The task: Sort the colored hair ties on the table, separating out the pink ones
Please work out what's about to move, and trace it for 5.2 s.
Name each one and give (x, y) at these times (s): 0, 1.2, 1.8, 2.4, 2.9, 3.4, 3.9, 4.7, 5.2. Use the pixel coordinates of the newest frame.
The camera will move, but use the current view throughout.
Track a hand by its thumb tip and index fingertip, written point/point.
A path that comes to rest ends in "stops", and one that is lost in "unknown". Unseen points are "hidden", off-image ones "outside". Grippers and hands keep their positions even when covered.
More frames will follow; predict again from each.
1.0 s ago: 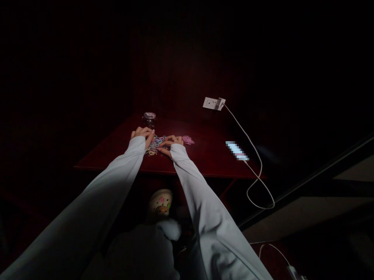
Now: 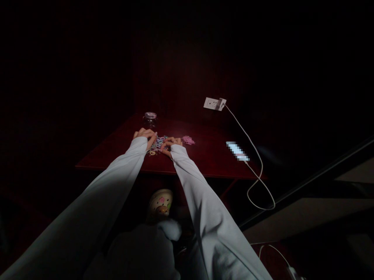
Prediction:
left hand: (156, 133)/(153, 143) (164, 145)/(162, 146) (161, 140)/(161, 143) stops
right hand: (159, 149)/(160, 149) (162, 144)/(163, 145) stops

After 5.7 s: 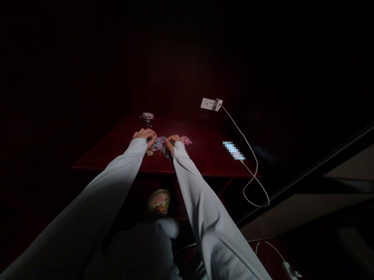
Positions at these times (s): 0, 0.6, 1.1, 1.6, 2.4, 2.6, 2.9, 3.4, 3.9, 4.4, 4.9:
small bunch of pink hair ties: (165, 141) (164, 141) (165, 141) (166, 141) (188, 140) (186, 139) hidden hidden hidden hidden hidden
left hand: (155, 137)/(154, 141) (158, 139)/(157, 142) (158, 140)/(156, 143) (158, 140)/(156, 143) (156, 139)/(155, 143) (156, 140)/(155, 143) (155, 139)/(156, 139) (157, 143)/(152, 140) (152, 135)/(145, 139) (154, 137)/(152, 141) (156, 141)/(150, 138)
right hand: (165, 140)/(164, 143) (163, 141)/(162, 144) (163, 141)/(163, 144) (163, 140)/(163, 144) (189, 138)/(188, 139) (188, 138)/(188, 139) (182, 138)/(181, 137) (172, 143)/(172, 143) (169, 140)/(171, 154) (165, 144)/(163, 149) (173, 135)/(169, 142)

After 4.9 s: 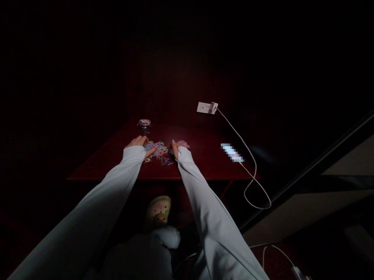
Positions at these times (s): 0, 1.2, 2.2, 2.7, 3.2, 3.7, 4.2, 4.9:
left hand: (154, 146)/(147, 144) (155, 151)/(153, 148) (154, 144)/(152, 141) (152, 144)/(152, 139) (150, 144)/(152, 142) (132, 131)/(144, 139) (138, 134)/(141, 145) (151, 139)/(155, 145)
right hand: (171, 140)/(167, 148) (165, 146)/(163, 149) (165, 145)/(163, 148) (165, 145)/(163, 149) (165, 145)/(163, 149) (164, 148)/(162, 151) (167, 151)/(161, 154) (163, 153)/(157, 156)

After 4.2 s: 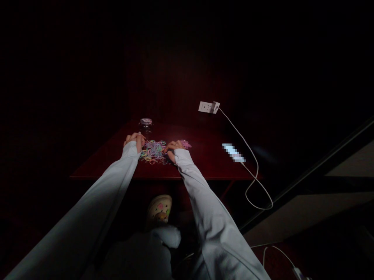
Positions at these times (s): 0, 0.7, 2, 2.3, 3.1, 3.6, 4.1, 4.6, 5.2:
left hand: (139, 133)/(142, 144) (152, 138)/(156, 144) (155, 151)/(156, 146) (155, 149)/(156, 144) (157, 149)/(159, 142) (157, 150)/(158, 144) (157, 149)/(158, 144) (156, 149)/(159, 142) (159, 144)/(160, 144)
right hand: (168, 151)/(162, 153) (164, 152)/(158, 155) (166, 149)/(162, 151) (166, 150)/(163, 151) (157, 146)/(158, 146) (159, 144)/(160, 147) (164, 143)/(164, 146) (163, 143)/(163, 146) (159, 144)/(160, 147)

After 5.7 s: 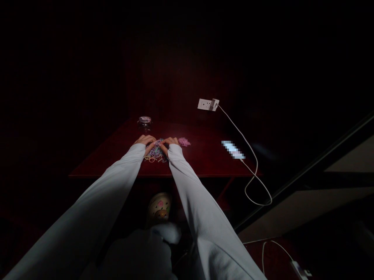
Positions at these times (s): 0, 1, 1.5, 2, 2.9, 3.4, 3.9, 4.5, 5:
left hand: (155, 141)/(156, 145) (156, 142)/(157, 146) (156, 142)/(156, 146) (157, 143)/(156, 146) (136, 130)/(142, 139) (118, 129)/(132, 138) (138, 140)/(137, 140) (145, 145)/(142, 146) (149, 141)/(145, 141)

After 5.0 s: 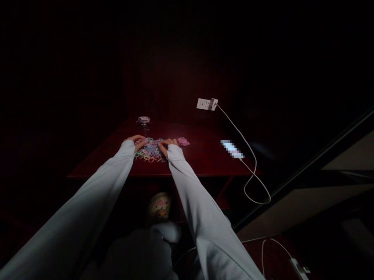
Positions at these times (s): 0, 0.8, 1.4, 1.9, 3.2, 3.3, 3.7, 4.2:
left hand: (148, 141)/(144, 141) (153, 145)/(151, 140) (151, 146)/(153, 132) (153, 144)/(153, 136) (154, 143)/(153, 144) stops
right hand: (157, 144)/(157, 145) (157, 142)/(156, 142) (150, 141)/(153, 143) (157, 139)/(157, 141) (160, 138)/(160, 140) (161, 138)/(160, 140) (156, 138)/(155, 139) (160, 136)/(160, 138)

